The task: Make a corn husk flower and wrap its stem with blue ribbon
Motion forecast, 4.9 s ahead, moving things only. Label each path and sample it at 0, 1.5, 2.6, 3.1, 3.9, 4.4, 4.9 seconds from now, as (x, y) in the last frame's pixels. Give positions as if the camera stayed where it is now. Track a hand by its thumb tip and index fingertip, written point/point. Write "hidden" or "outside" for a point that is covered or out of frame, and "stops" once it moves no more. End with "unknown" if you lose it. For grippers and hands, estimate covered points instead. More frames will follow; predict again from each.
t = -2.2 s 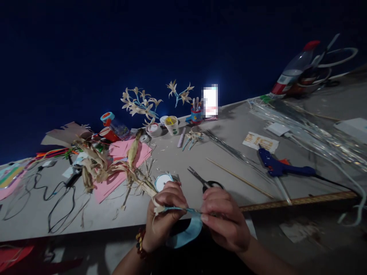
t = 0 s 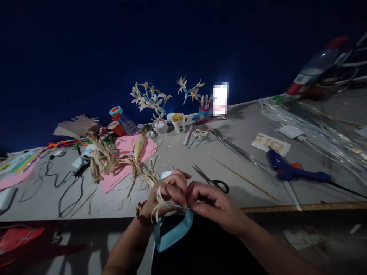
small corn husk flower with blue stem: (166, 205) (178, 186) (179, 181) (180, 181) (184, 184) (191, 183) (191, 184)
light blue ribbon: (175, 233) (169, 219) (171, 211) (171, 211) (170, 224) (189, 201) (195, 197)
left hand: (181, 207)/(179, 207) (186, 199)/(188, 195) (185, 189)/(183, 188) (185, 189)/(183, 188) (188, 209)/(188, 206) (196, 195)/(192, 198) (197, 197)/(194, 197)
right hand: (191, 204)/(193, 209) (190, 201)/(195, 199) (187, 192)/(193, 200) (187, 190)/(193, 198) (190, 196)/(193, 200) (197, 193)/(198, 198) (220, 193)/(222, 189)

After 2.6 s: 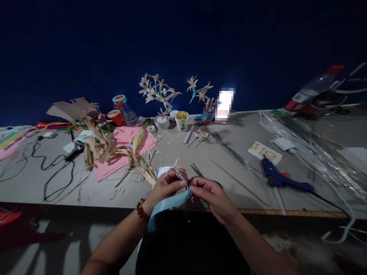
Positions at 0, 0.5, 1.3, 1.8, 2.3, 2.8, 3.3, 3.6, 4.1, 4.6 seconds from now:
small corn husk flower with blue stem: (181, 175) (182, 176) (183, 179) (188, 179) (189, 181) (190, 181) (190, 184) stops
light blue ribbon: (171, 202) (170, 203) (167, 216) (185, 196) (191, 194) (191, 193) (196, 199) stops
black-handled scissors: (200, 173) (200, 173) (200, 173) (200, 173) (208, 182) (224, 204) (215, 223) (212, 220) (212, 217) (213, 216)
left hand: (187, 183)/(183, 183) (187, 183)/(184, 182) (186, 203)/(185, 200) (193, 191)/(188, 194) (193, 194)/(189, 194) (195, 194)/(190, 193) (197, 199)/(194, 199) stops
right hand: (189, 186)/(193, 195) (189, 185)/(192, 193) (188, 191)/(191, 196) (193, 190)/(194, 195) (215, 192)/(217, 188) (233, 215)/(229, 215) (211, 237)/(222, 241) (210, 230)/(220, 238) (211, 227)/(221, 241) (212, 227)/(217, 237)

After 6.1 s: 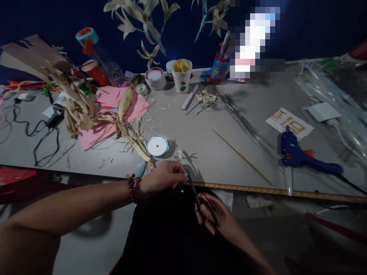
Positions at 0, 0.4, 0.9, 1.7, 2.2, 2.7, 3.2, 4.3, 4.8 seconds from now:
right hand: (198, 201)/(199, 208) (198, 201)/(199, 207) (200, 204)/(196, 202) (196, 202)/(203, 209) (202, 208)/(203, 213) (202, 208)/(202, 212) (195, 208)/(201, 209) (199, 204)/(198, 204) (192, 199)/(201, 205)

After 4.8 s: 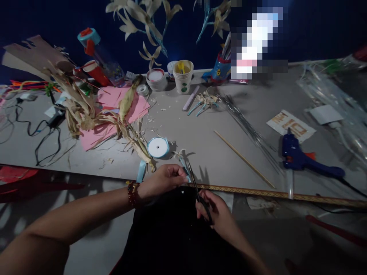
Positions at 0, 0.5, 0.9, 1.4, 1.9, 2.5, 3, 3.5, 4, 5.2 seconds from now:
small corn husk flower with blue stem: (182, 160) (180, 159) (180, 159) (187, 149) (188, 139) (189, 138) (189, 135) (189, 134) (187, 136) (185, 139)
light blue ribbon: (187, 179) (161, 161) (146, 111) (132, 137) stops
black-handled scissors: (200, 198) (218, 158) (205, 158) (223, 152) stops
left hand: (189, 180)/(184, 182) (158, 159)/(159, 162) (137, 104)/(146, 101) (148, 130)/(152, 131) (177, 154)/(175, 157) (171, 143)/(181, 153) (178, 148)/(180, 156) (180, 151)/(178, 157) (179, 154)/(177, 161) (176, 156)/(176, 160)
right hand: (192, 202)/(201, 207) (221, 164)/(227, 162) (209, 164)/(212, 164) (181, 152)/(188, 158) (177, 140)/(188, 148) (182, 134)/(192, 142) (181, 134)/(190, 143) (178, 140)/(187, 146) (175, 144)/(188, 151) (170, 147)/(184, 151)

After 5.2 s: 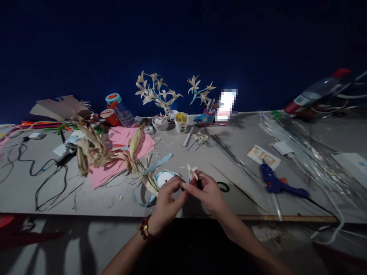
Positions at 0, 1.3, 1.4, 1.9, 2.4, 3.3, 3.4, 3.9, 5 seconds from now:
small corn husk flower with blue stem: (192, 174) (177, 178) (177, 177) (178, 177) (174, 176) (174, 172) (176, 173) (182, 175) (213, 139)
left hand: (188, 190)/(188, 193) (178, 176)/(174, 179) (177, 176)/(173, 179) (178, 176)/(174, 179) (177, 180)/(173, 180) (178, 180)/(176, 180) (179, 180)/(177, 180) (181, 180)/(181, 182) (190, 189)/(195, 187)
right hand: (184, 183)/(193, 185) (192, 191)/(193, 196) (193, 191)/(194, 195) (199, 187)/(202, 193) (199, 183)/(197, 183) (182, 186)/(184, 190) (183, 186)/(186, 191) (188, 187)/(185, 187) (214, 149)/(213, 152)

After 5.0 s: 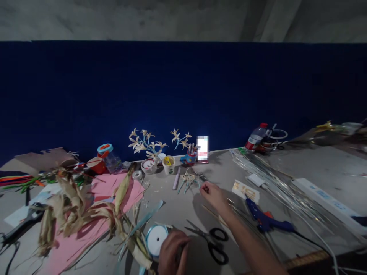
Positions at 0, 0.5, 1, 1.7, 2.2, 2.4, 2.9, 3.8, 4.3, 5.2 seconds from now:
long narrow corn husk strip: hidden hidden hidden (129, 236) (128, 228) (125, 224) (119, 212) (166, 233) (180, 247) (184, 242)
bundle of dried corn husks: (138, 248) (138, 248) (138, 248) (137, 259) (132, 256) (128, 254) (134, 239) stops
left hand: (185, 244)/(190, 241) (187, 246)/(193, 242) (106, 242)/(109, 237) (117, 226)/(123, 222) (123, 212)/(127, 215) (116, 207)/(121, 211) (108, 197)/(116, 206) (161, 231)/(160, 234) (178, 238)/(173, 249) (182, 245)/(180, 254)
right hand: (201, 189)/(201, 192) (207, 216)/(205, 221) (194, 234)/(204, 247) (200, 236)/(204, 246) (202, 239)/(199, 235) (196, 239)/(193, 240) (194, 241)/(188, 240) (167, 237)/(167, 254) (181, 245)/(185, 253) (187, 247)/(191, 250)

